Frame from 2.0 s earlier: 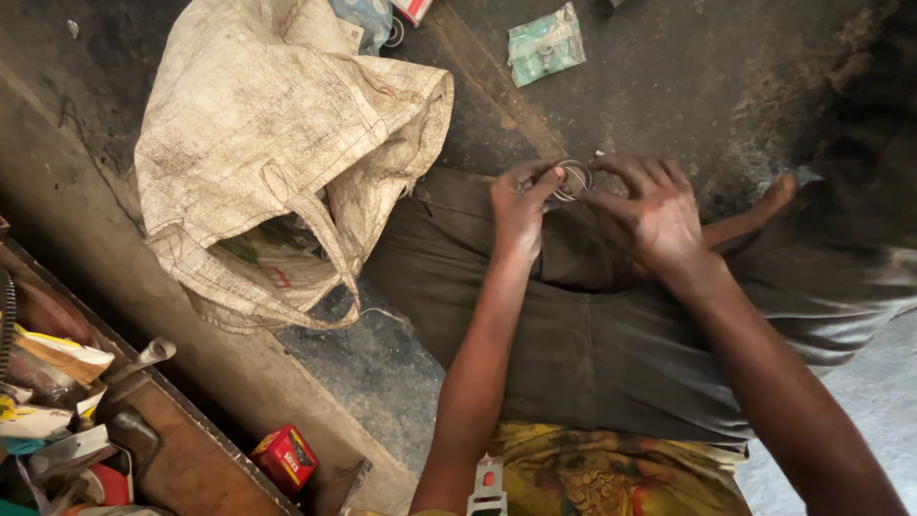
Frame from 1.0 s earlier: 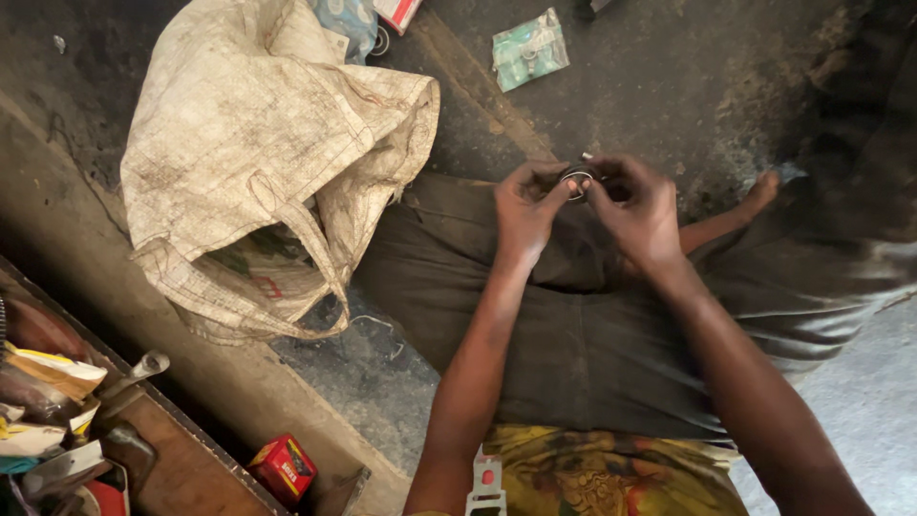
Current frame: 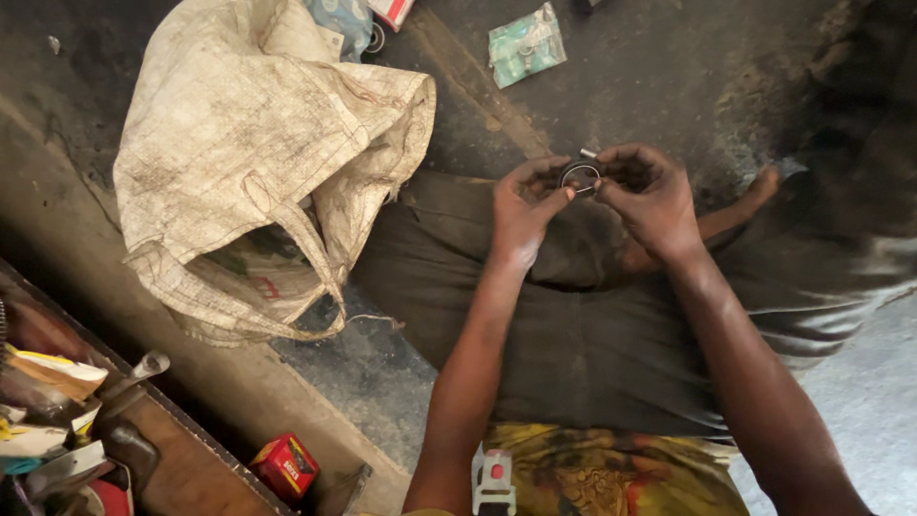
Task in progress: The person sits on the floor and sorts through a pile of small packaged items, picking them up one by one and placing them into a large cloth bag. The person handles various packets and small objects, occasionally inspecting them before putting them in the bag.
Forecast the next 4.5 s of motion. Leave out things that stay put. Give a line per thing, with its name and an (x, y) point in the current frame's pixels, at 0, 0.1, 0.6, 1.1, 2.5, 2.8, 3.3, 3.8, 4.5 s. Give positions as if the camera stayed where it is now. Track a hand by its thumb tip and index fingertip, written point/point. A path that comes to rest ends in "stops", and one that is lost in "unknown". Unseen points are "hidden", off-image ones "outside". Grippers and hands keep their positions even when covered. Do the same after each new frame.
round metal bearing ring: (580, 178) (577, 178) (578, 179) (577, 175) (603, 259) (604, 257) (623, 296) (625, 302) (527, 228)
left hand: (570, 190)/(564, 162) (569, 192)/(562, 162) (571, 194)/(564, 165) (568, 189)/(559, 159) (576, 264)/(580, 243) (582, 263)/(581, 233) (606, 298)/(613, 300) (606, 303)/(595, 302) (624, 160)/(631, 143)
right hand: (599, 185)/(601, 162) (597, 186)/(598, 163) (593, 188)/(591, 170) (589, 192)/(590, 166) (631, 249)/(643, 239) (624, 263)/(634, 252) (664, 325)/(657, 296) (669, 305)/(664, 285) (527, 235)/(532, 211)

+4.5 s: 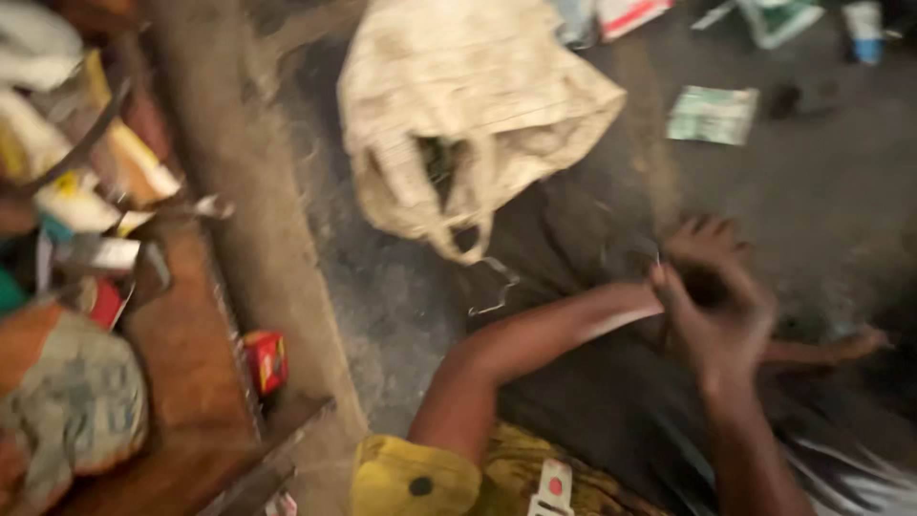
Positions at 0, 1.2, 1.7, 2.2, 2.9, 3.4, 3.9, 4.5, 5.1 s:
small teal plastic packet: (712, 115) (712, 115) (712, 115) (690, 152) (706, 177) (690, 181) (550, 198) hidden hidden
dark metal bracket: (805, 97) (805, 97) (805, 97) (805, 97) (805, 97) (805, 97) (805, 97) (805, 97) (731, 197)
left hand: (723, 258)/(736, 247) (654, 168)/(655, 175) (627, 168)/(627, 164) (641, 170)/(635, 169) (675, 204)/(682, 190) (653, 200)/(669, 177) (639, 201)/(660, 187) (654, 180)/(661, 188) (688, 194)/(690, 172)
right hand: (662, 269)/(675, 251) (633, 215)/(645, 204) (728, 140)/(742, 120) (687, 161)/(704, 145) (724, 189)/(714, 190) (705, 192)/(692, 194) (569, 208)/(577, 180) (789, 117)/(879, 59) (715, 221)/(725, 192)

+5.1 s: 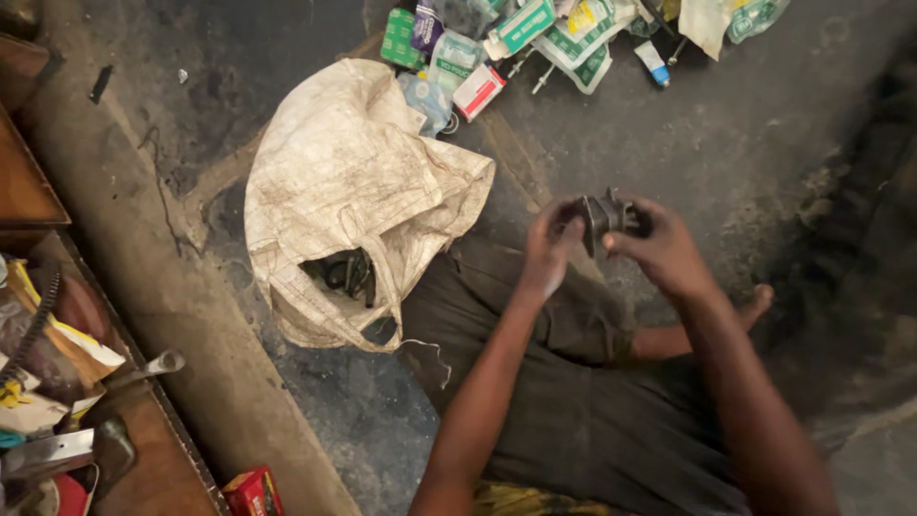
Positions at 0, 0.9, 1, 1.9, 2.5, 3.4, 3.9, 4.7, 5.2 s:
dark metal bracket: (608, 219) (704, 336) (702, 339) (718, 359) (770, 336) (709, 331) (719, 329) (701, 335) (699, 334)
left hand: (580, 221)/(577, 201) (631, 338)/(644, 279) (634, 344)/(648, 277) (645, 327)/(652, 282) (680, 321)/(663, 311) (621, 283)/(640, 289) (659, 324)/(652, 288) (626, 302)/(635, 294) (625, 294)/(640, 285)
right hand: (608, 239)/(610, 210) (647, 340)/(672, 287) (654, 338)/(670, 291) (659, 346)/(675, 298) (687, 336)/(702, 297) (677, 342)/(676, 293) (671, 343)/(676, 290) (657, 351)/(660, 296) (649, 349)/(659, 293)

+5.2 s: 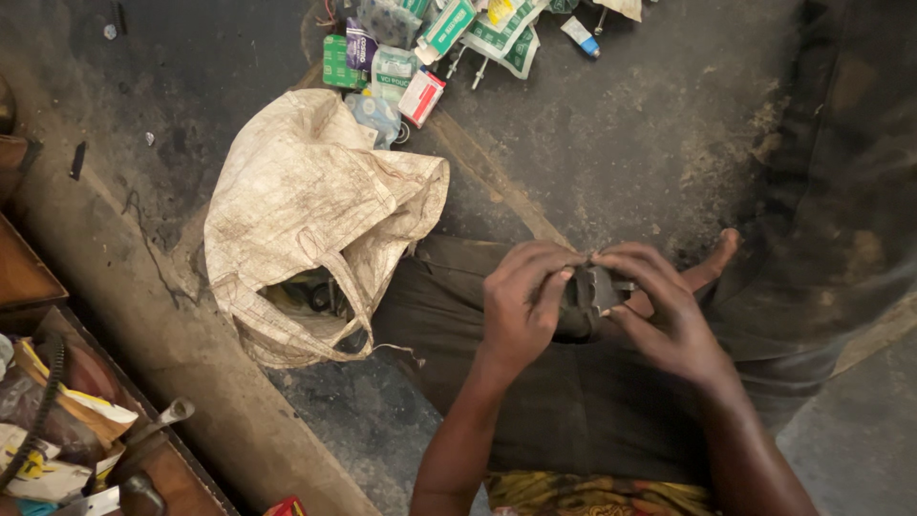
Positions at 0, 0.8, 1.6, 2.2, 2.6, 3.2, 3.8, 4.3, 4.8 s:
dark metal bracket: (596, 290) (595, 291) (590, 298) (593, 298) (521, 270) hidden hidden hidden hidden
pair of silver threaded studs: (467, 69) (467, 69) (467, 69) (467, 69) (467, 69) (467, 69) (467, 69) (514, 132) (515, 184)
left hand: (563, 267)/(574, 256) (569, 285)/(564, 260) (564, 274)/(562, 271) (537, 228)/(538, 238) (541, 192)/(507, 170) (550, 194)/(518, 173) (549, 202)/(513, 182) (492, 183)/(482, 175) (507, 191)/(520, 190)
right hand: (605, 316)/(600, 260) (607, 318)/(595, 265) (604, 321)/(589, 267) (608, 311)/(602, 265) (533, 266)/(530, 249) (377, 263)/(377, 278) (506, 99)/(501, 80) (530, 149)/(527, 142) (525, 193)/(516, 185)

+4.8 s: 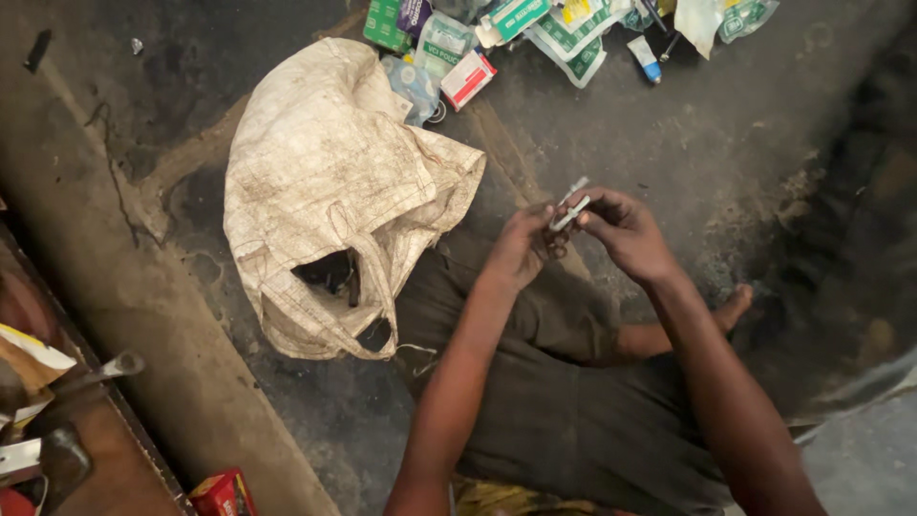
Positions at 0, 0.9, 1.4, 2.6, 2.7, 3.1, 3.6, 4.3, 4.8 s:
pair of silver threaded studs: (570, 205) (552, 212) (541, 210) (594, 177) (594, 200) (558, 207) (550, 179) (566, 240) (534, 228)
left hand: (548, 205)/(560, 207) (528, 193)/(545, 206) (524, 191)/(540, 210) (620, 166)/(617, 187) (618, 171)/(616, 192) (598, 182)/(595, 201) (589, 170)/(592, 183) (534, 197)/(546, 206) (513, 196)/(516, 226)
right hand: (578, 216)/(569, 205) (559, 241)/(579, 186) (575, 281)/(582, 223) (646, 297)/(704, 246) (642, 282)/(688, 240) (672, 254)/(688, 235) (589, 331)/(605, 289) (590, 247)/(602, 213) (633, 198)/(638, 169)

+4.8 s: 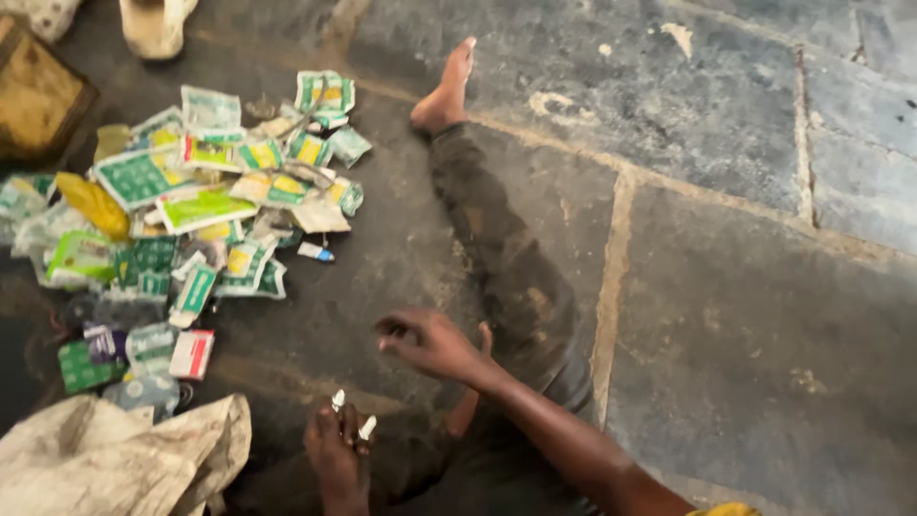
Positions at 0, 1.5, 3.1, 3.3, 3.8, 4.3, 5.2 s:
lime green spouted pouch: (206, 209) hidden (264, 228) (271, 246) (375, 277) (424, 345) (393, 370)
left hand: (320, 406)/(342, 423) (412, 396)/(411, 383) (346, 357)/(350, 359) (346, 358)/(348, 359) (356, 346)/(357, 345) (432, 347)/(426, 337) (382, 352)/(382, 349)
right hand: (379, 350)/(372, 330) (355, 425)/(340, 421) (271, 243)/(266, 205) (297, 254)/(265, 228) (390, 292)/(380, 273) (435, 347)/(429, 338) (435, 382)/(423, 363)

